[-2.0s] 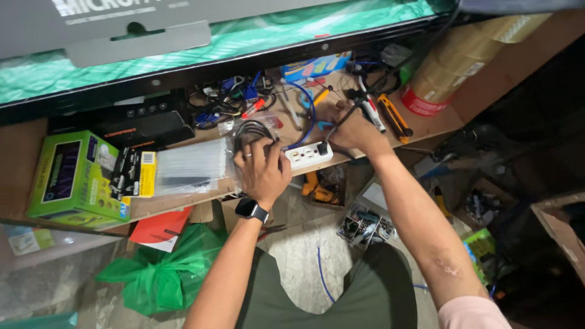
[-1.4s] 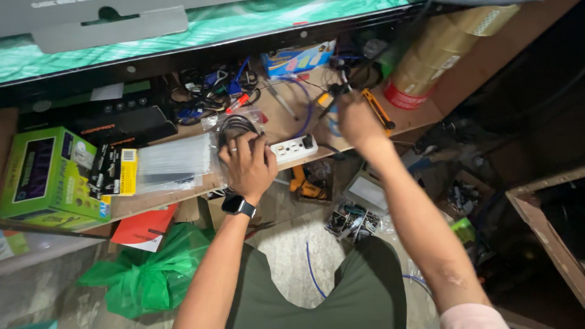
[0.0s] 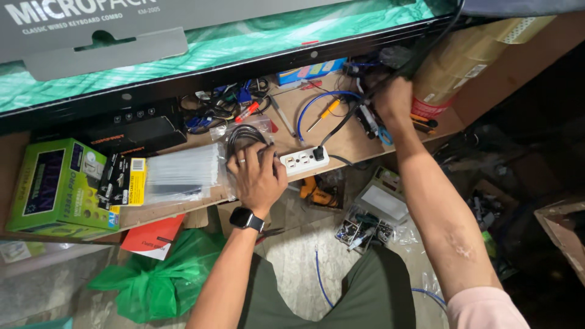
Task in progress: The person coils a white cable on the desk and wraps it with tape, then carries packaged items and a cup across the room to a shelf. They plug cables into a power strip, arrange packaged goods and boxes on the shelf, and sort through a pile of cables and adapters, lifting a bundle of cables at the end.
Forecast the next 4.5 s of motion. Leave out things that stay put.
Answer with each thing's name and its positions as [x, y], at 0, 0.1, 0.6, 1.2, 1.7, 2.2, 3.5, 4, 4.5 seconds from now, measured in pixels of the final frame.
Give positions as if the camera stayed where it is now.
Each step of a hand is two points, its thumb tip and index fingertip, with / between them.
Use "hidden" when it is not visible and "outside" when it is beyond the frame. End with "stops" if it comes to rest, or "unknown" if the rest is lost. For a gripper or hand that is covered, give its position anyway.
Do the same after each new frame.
short blue cable: [320, 96] [320, 96] [320, 96] [319, 104] [384, 155] [542, 207] hidden hidden hidden
coiled black cable in clear bag: [247, 140] [247, 140] [247, 140] [247, 140] [247, 140] [247, 140] [250, 151] [260, 163] [248, 158]
pack of white zip ties: [166, 177] [166, 177] [166, 177] [166, 177] [166, 177] [166, 177] [166, 177] [166, 177] [136, 189]
left hand: [275, 159]/[274, 148] [275, 159]/[274, 148] [275, 160]/[272, 148] [276, 158]/[274, 146] [279, 154]/[276, 149] [276, 153]/[276, 149] [218, 36]/[215, 31] [257, 139]/[262, 138] [213, 180]/[218, 165]
right hand: [378, 76]/[376, 79] [391, 79]/[387, 78] [372, 106]/[370, 101] [364, 108]/[363, 104] [389, 138]/[388, 136] [451, 153]/[459, 150] [273, 173]/[270, 161] [280, 175]/[273, 160] [265, 185]/[260, 173]

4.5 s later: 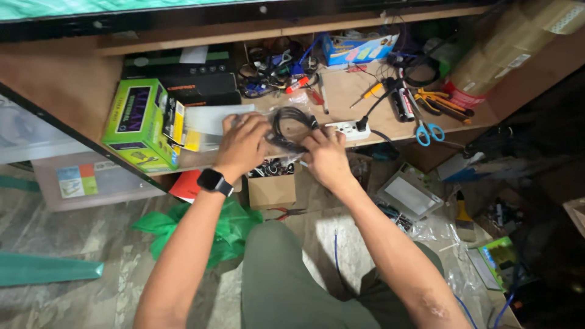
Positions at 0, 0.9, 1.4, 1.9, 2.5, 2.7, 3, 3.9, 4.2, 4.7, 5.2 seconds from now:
coiled black cable in clear bag: [291, 130] [290, 110] [351, 136] [495, 198] [530, 169] hidden hidden hidden hidden hidden hidden
tangled bundle of cables and adapters: [272, 69] [272, 69] [272, 69] [272, 69] [272, 69] [272, 69] [272, 69] [272, 69] [268, 80] [274, 87] [285, 86]
small red-orange tool: [298, 85] [298, 85] [298, 85] [298, 85] [298, 85] [298, 85] [298, 85] [298, 85] [298, 85] [303, 94] [319, 105]
left hand: [262, 141]/[269, 127] [261, 146]/[242, 120] [344, 155]/[324, 131] [480, 188]/[476, 180] [482, 194]/[480, 184] [474, 188]/[473, 180] [455, 174]/[458, 171] [297, 120]/[294, 110] [296, 120]/[296, 112] [303, 127]/[293, 109] [300, 120]/[291, 97]
right hand: [306, 153]/[304, 140] [301, 129]/[306, 127] [380, 151]/[381, 145] [501, 219]/[498, 214] [527, 184]/[526, 181] [504, 177]/[501, 169] [462, 171]/[461, 166] [302, 96]/[298, 80] [293, 58]/[293, 48] [294, 42]/[295, 34] [298, 42]/[299, 32]

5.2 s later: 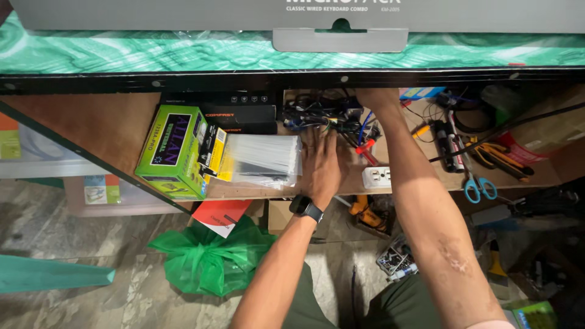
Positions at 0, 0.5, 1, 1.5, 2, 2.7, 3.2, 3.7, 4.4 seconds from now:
tangled bundle of cables and adapters: [324, 114] [313, 110] [308, 110] [305, 111] [301, 130] [308, 126] [304, 124] [341, 142] [364, 199]
small open cardboard box: hidden hidden hidden hidden [320, 92] [325, 96] [343, 112] [329, 116] [329, 116]
small red-orange tool: [366, 147] [377, 147] [389, 147] stops
left hand: [337, 154]/[331, 129] [336, 156]/[325, 126] [316, 154]/[326, 131] [323, 141]/[313, 132] [309, 133]/[291, 128] [315, 134]/[297, 131] [318, 126]/[297, 110] [350, 172]/[341, 130] [329, 180]/[347, 165]
right hand: [347, 72]/[349, 62] [345, 126]/[340, 99] [318, 124]/[330, 77] [321, 125]/[328, 101] [338, 119]/[342, 106] [355, 106]/[356, 79] [363, 107]/[384, 85] [383, 145]/[394, 118] [424, 191]/[416, 179]

